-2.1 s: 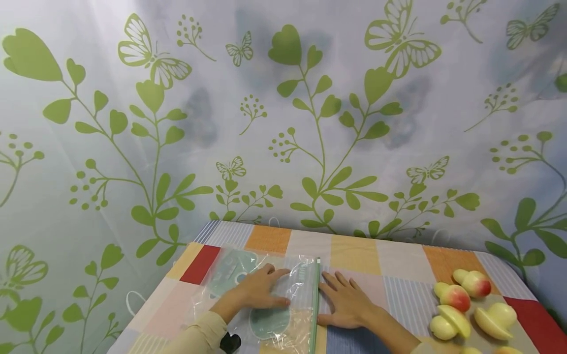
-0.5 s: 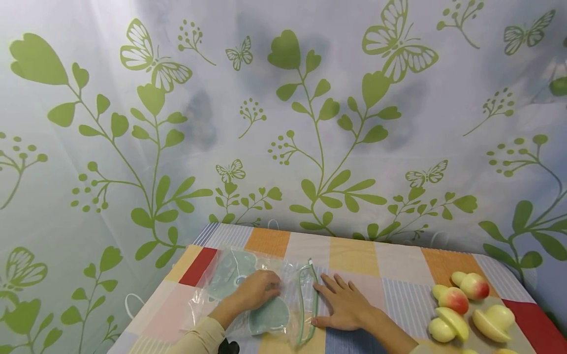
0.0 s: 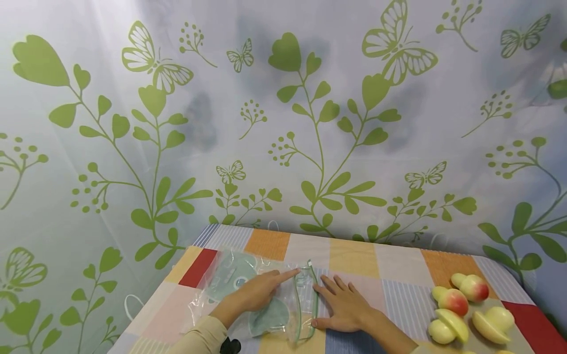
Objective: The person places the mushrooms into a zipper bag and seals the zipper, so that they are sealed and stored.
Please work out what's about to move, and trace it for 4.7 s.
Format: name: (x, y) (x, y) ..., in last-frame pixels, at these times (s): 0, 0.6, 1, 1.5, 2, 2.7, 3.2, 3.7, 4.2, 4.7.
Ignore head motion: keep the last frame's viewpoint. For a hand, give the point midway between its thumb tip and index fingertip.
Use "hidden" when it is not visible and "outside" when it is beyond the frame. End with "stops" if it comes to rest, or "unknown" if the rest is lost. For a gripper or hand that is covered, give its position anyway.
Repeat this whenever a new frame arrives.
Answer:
left hand: (292, 281) (291, 285) (293, 287) (292, 285) (289, 289) (297, 287) (296, 289) (295, 293) (303, 294) (306, 290)

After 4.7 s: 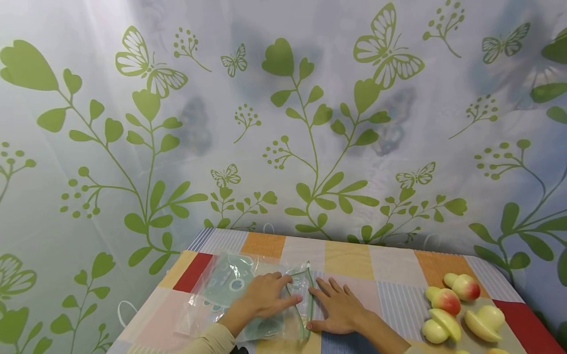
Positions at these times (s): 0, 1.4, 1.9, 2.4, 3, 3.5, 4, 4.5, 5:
left hand: (300, 291) (292, 300) (287, 305) (287, 298) (299, 310) stops

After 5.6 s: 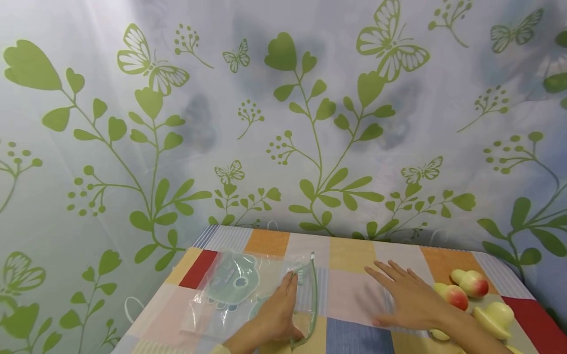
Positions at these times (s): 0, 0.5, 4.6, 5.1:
right hand: (372, 294) (405, 305) unknown

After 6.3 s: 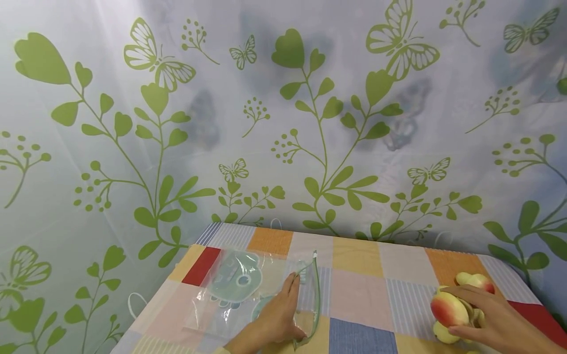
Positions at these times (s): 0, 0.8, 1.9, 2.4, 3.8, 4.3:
toy mushroom with red and yellow cap: (453, 311) (398, 296) (339, 289) (314, 285) (305, 283) (301, 279)
right hand: (449, 309) (395, 300) (338, 293) (316, 291) (311, 287) (311, 285)

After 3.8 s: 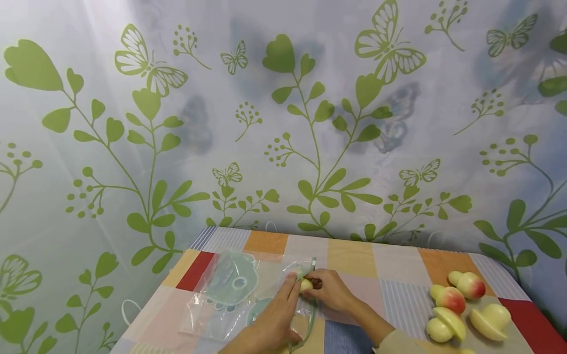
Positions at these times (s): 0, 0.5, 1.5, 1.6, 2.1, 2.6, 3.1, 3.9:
toy mushroom with red and yellow cap: (299, 285) (295, 281) (283, 280) stops
right hand: (305, 289) (306, 287) (302, 288) (301, 288) (308, 283) (322, 281) (340, 284) (372, 292)

